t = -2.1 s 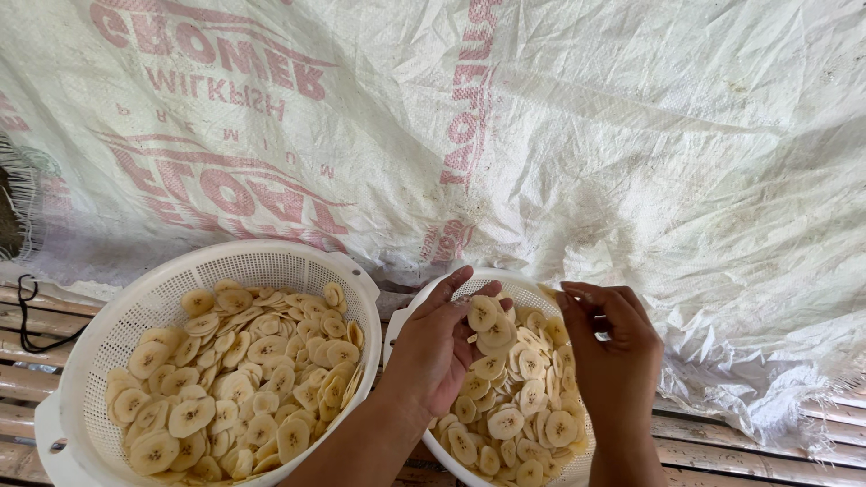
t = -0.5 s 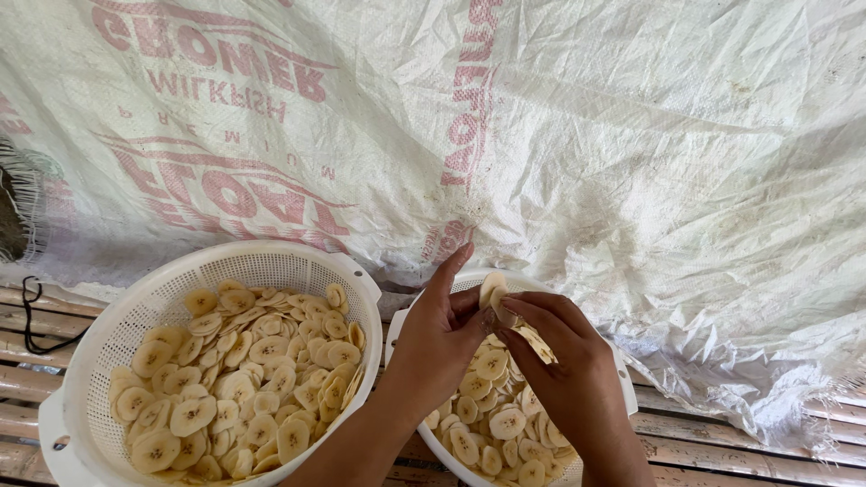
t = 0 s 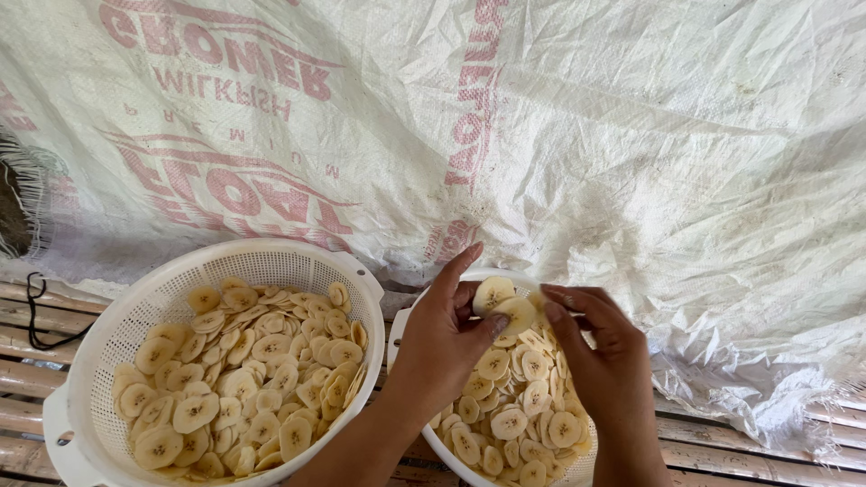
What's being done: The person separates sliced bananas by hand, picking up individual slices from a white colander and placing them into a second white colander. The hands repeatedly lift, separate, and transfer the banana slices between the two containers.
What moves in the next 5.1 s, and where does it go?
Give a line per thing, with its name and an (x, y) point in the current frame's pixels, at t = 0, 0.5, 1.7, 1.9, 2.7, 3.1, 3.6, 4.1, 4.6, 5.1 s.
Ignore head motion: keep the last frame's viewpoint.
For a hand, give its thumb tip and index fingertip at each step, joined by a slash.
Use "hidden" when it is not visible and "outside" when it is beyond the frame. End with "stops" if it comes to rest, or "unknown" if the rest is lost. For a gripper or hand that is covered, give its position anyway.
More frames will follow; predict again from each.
clump of banana slices: (502, 304) (479, 280) hidden hidden hidden hidden hidden hidden hidden hidden
clump of banana slices: hidden hidden (296, 305) (290, 293) (495, 347) (499, 326) (507, 300) (506, 307) (513, 330) (512, 319)
left hand: (504, 321)/(478, 249) (467, 294)/(458, 235) (283, 301)/(302, 295) (280, 290)/(289, 278) (495, 350)/(498, 337) (487, 320)/(498, 293) (508, 330)/(517, 300) (493, 305)/(500, 290) (500, 316)/(507, 302) (495, 312)/(502, 300)
right hand: (550, 310)/(542, 294) (538, 316)/(528, 311) (563, 307)/(550, 305) (559, 308)/(545, 305) (519, 323)/(512, 312) (526, 319)/(531, 306) (516, 318)/(529, 299) (562, 306)/(561, 295) (530, 318)/(525, 302) (550, 310)/(549, 306)

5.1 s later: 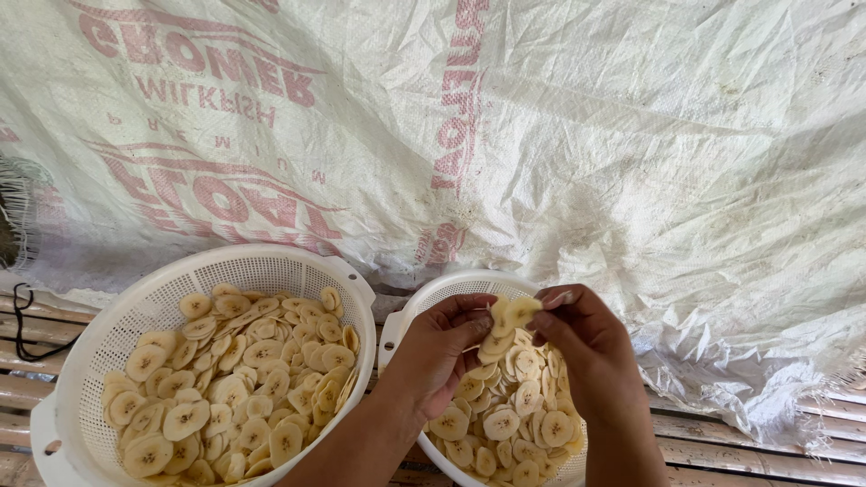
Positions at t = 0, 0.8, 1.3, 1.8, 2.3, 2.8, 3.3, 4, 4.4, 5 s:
clump of banana slices: (503, 326) (495, 329) (508, 316) (486, 290) (523, 309) (527, 311) hidden hidden hidden hidden
clump of banana slices: hidden hidden hidden hidden hidden hidden hidden (229, 304) (210, 310) (465, 304)
left hand: (486, 319)/(494, 307) (493, 326)/(488, 289) (500, 330)/(501, 302) (475, 308)/(475, 291) (496, 341)/(506, 314) (478, 321)/(481, 294) (401, 294)/(406, 259) (210, 351)/(220, 307) (201, 326)/(211, 305) (458, 312)/(458, 286)
right hand: (541, 316)/(540, 312) (552, 300)/(562, 283) (527, 319)/(526, 313) (565, 304)/(573, 290) (536, 319)/(531, 299) (541, 323)/(537, 296) (564, 305)/(553, 295) (560, 305)/(551, 296) (562, 309)/(552, 298) (498, 338)/(498, 305)

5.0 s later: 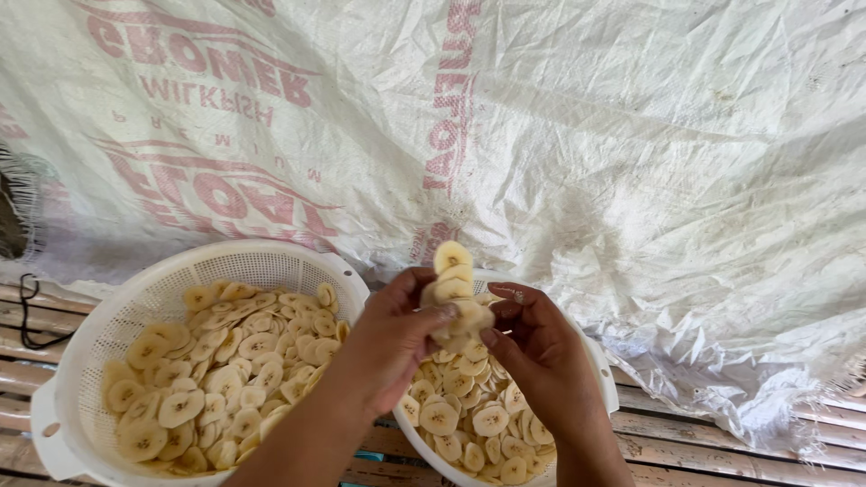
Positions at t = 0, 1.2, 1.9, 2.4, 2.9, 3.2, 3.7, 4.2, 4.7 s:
clump of banana slices: (456, 300) (482, 318) (473, 299) (481, 299) (484, 306) (478, 305) (477, 319) (491, 331) (490, 329)
left hand: (448, 308)/(450, 283) (458, 306)/(478, 292) (453, 301)/(459, 269) (480, 318)/(476, 273) (481, 308)/(478, 276) (476, 304)/(471, 275) (463, 292)/(484, 288) (478, 307)/(500, 313) (477, 302)/(489, 307)
right hand: (487, 334)/(489, 302) (579, 303)/(569, 302) (507, 340)/(507, 345) (497, 327)/(503, 296) (530, 305)/(524, 291) (548, 304)/(549, 285) (566, 300)/(559, 290) (502, 335)/(502, 302) (533, 310)/(534, 282)

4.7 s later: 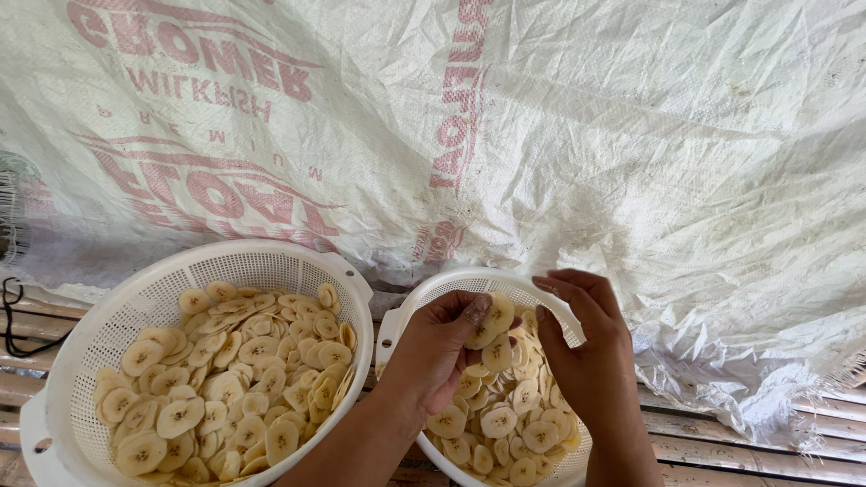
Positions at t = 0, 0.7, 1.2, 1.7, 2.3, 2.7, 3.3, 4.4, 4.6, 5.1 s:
clump of banana slices: (492, 329) (494, 319) (475, 294) (491, 298) (495, 294) (514, 314) (491, 310) (522, 321) hidden hidden
left hand: (479, 302)/(491, 307) (478, 305)/(482, 296) (457, 289)/(457, 285) (473, 299)/(473, 296) (473, 299)/(479, 296) (493, 312)/(496, 307) (470, 313)/(489, 283) (463, 297)/(467, 277) (360, 274)/(362, 249) (219, 332)/(260, 307)
right hand: (538, 309)/(539, 281) (556, 304)/(553, 290) (493, 336)/(485, 319) (509, 332)/(512, 302) (548, 308)/(539, 298) (527, 323)/(525, 291) (495, 335)/(494, 301) (540, 321)/(534, 303) (551, 311)/(550, 295) (570, 305)/(568, 298)

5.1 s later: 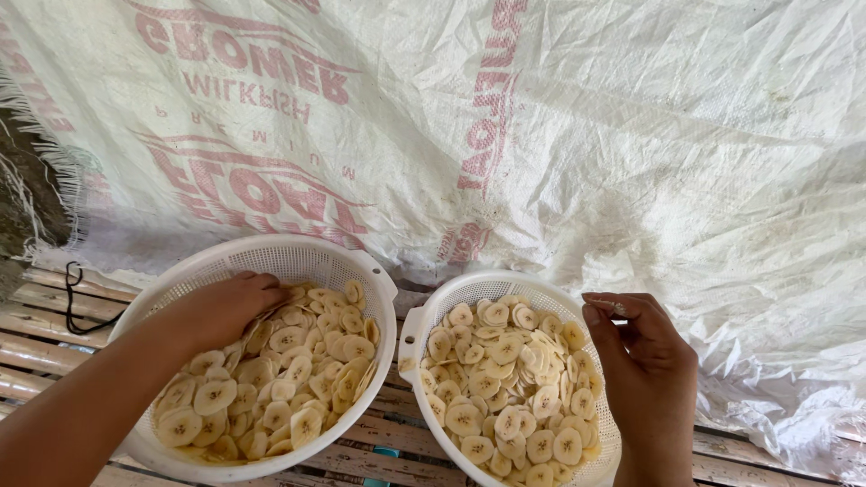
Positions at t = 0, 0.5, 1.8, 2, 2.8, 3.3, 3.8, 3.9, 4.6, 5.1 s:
clump of banana slices: (277, 298) (263, 258) (508, 305) (502, 310) (497, 299) (491, 295) (483, 291) (491, 296) (499, 303) (520, 332)
left hand: (251, 317)/(290, 296) (258, 262)/(268, 252) (483, 299)/(505, 293) (494, 311)/(506, 299) (497, 312)/(496, 287) (495, 308)/(493, 283) (486, 302)/(485, 278) (495, 311)/(497, 289) (499, 317)/(508, 286) (513, 340)/(522, 315)
right hand: (593, 311)/(592, 303) (584, 318)/(580, 306) (557, 312)/(553, 299) (541, 324)/(535, 305) (539, 325)/(541, 304) (551, 326)/(546, 307) (567, 327)/(554, 314) (559, 325)/(553, 314) (583, 314)/(606, 290) (544, 331)/(541, 312)

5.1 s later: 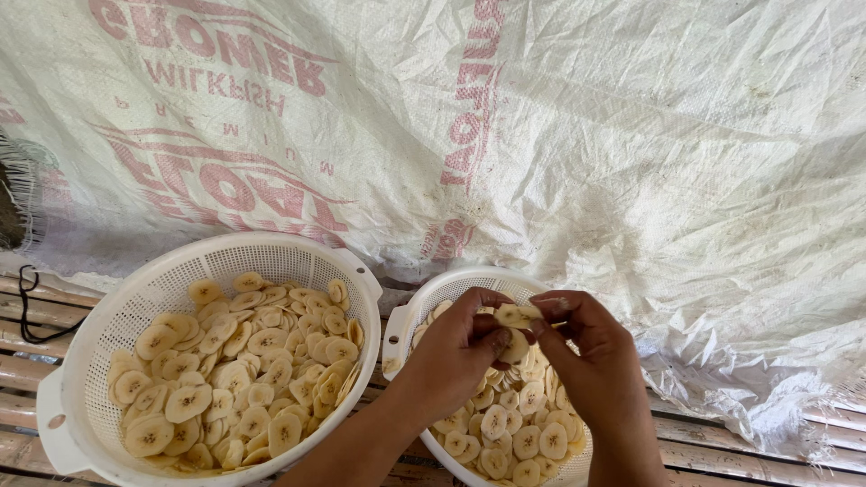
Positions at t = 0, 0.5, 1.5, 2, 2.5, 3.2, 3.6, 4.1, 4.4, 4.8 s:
clump of banana slices: (513, 327) (506, 320) (493, 300) (520, 321) hidden hidden hidden hidden hidden hidden
clump of banana slices: hidden hidden hidden hidden hidden (235, 301) (401, 274) (497, 301) stops
left hand: (507, 335)/(514, 311) (507, 323)/(508, 314) (478, 304)/(495, 271) (495, 335)/(497, 267) (232, 358)/(257, 303) (218, 314)/(236, 291) (388, 270)/(405, 260) (474, 300)/(501, 296) stops
right hand: (536, 326)/(533, 307) (537, 332)/(534, 314) (560, 314)/(557, 306) (538, 324)/(538, 313) (560, 319)/(560, 310) (566, 311)/(564, 301) (517, 335)/(512, 308) (505, 336)/(510, 302) (538, 312)/(530, 290) (500, 338)/(506, 302)

